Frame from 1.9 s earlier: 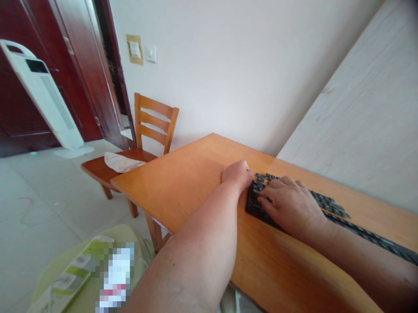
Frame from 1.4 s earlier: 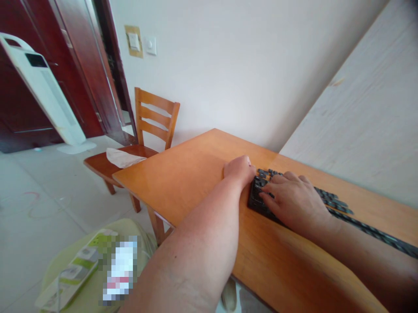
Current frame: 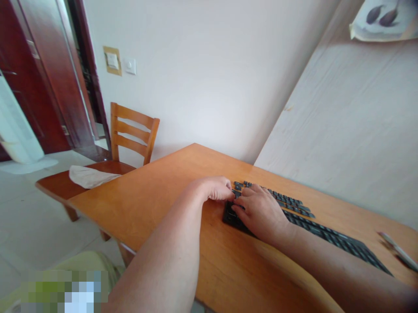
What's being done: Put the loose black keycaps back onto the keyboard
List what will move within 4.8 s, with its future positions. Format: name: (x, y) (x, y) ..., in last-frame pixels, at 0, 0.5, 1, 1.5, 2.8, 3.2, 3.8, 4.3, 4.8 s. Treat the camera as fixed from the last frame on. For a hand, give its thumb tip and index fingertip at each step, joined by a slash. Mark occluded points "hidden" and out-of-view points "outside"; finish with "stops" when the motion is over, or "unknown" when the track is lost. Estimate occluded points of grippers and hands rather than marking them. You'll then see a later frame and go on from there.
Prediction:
left hand: (234, 203)/(228, 201) (231, 205)/(229, 203) (231, 204)/(231, 201) (232, 204)/(231, 201) (229, 204)/(230, 203) (230, 206)/(230, 202) (227, 203)/(228, 202) (223, 189)/(224, 190) (221, 183)/(222, 184)
right hand: (234, 206)/(236, 209) (236, 207)/(236, 210) (238, 206)/(234, 208) (237, 205)/(234, 207) (239, 208)/(237, 209) (239, 209)/(238, 211) (241, 207)/(238, 212) (246, 214)/(234, 208) (247, 213)/(235, 210)

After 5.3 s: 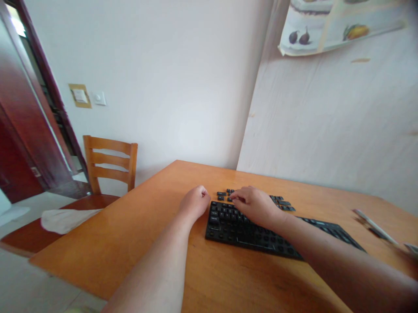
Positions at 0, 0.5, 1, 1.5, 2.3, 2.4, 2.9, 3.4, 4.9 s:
black keycap: (229, 190) (229, 190) (228, 188) (229, 189) (223, 217) (224, 217) (223, 219) hidden hidden
right hand: (236, 200)/(230, 202) (233, 190)/(232, 190) (229, 189)/(230, 190) (230, 190)/(231, 191) (226, 222)/(226, 222) (226, 221)/(226, 223) (225, 222)/(231, 228) (229, 235)/(229, 235) (240, 189)/(235, 191)

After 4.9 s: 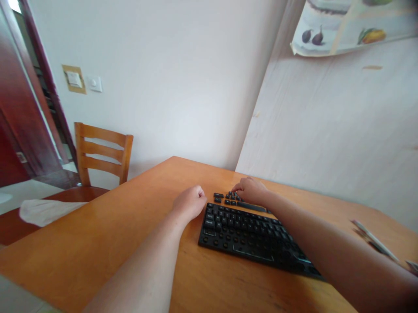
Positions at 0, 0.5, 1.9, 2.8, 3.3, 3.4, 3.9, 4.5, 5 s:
black keycap: (231, 193) (230, 190) (224, 227) (225, 227) hidden hidden hidden hidden hidden
right hand: (239, 192)/(233, 193) (233, 192)/(231, 191) (228, 229)/(230, 232) (233, 245)/(228, 237) (237, 244)/(232, 242) (237, 244)/(231, 243) (244, 193)/(241, 192) (238, 193)/(236, 193) (237, 194)/(236, 193)

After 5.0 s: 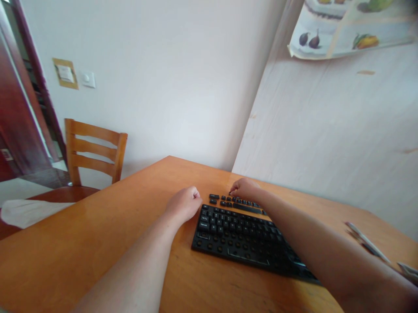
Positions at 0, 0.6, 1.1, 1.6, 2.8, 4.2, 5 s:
black keycap: (231, 194) (229, 219) (227, 232) (227, 231) (229, 231) hidden hidden
right hand: (233, 195)/(232, 194) (233, 219)/(231, 220) (232, 233)/(231, 235) (232, 232)/(232, 236) (234, 232)/(234, 236) (236, 248)/(231, 243) (244, 221)/(235, 219)

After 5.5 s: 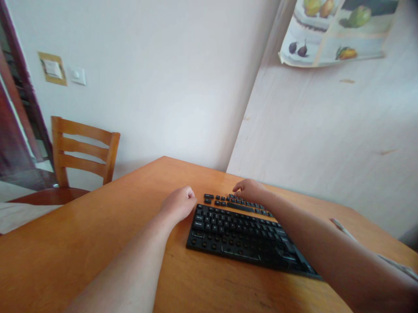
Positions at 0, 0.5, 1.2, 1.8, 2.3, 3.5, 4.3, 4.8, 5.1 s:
black keycap: (231, 196) (230, 194) (232, 203) (228, 232) (227, 231) hidden hidden hidden hidden
black keycap: hidden hidden hidden (235, 198) (235, 198) (235, 195) (232, 207) (241, 231) (241, 230)
right hand: (236, 194)/(234, 192) (233, 196)/(231, 194) (235, 204)/(234, 205) (233, 232)/(233, 234) (230, 232)/(236, 241) (238, 196)/(237, 195) (237, 209)/(236, 210) (245, 233)/(244, 235) (244, 231)/(244, 235)

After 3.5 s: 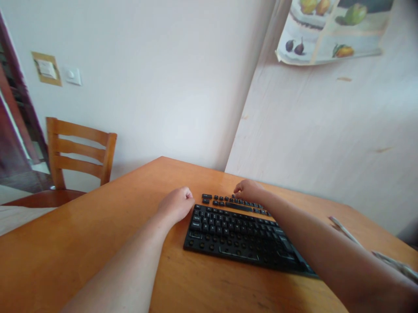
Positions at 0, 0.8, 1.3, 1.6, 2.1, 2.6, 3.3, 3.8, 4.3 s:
black keycap: (234, 195) (230, 207) (239, 231) (239, 231) (233, 233) (233, 234) hidden hidden hidden
right hand: (236, 196)/(235, 194) (235, 209)/(234, 210) (244, 233)/(243, 235) (243, 231)/(242, 235) (237, 233)/(237, 236) (236, 233)/(242, 243) (248, 198)/(247, 200) (240, 198)/(239, 197) (240, 201)/(239, 202)

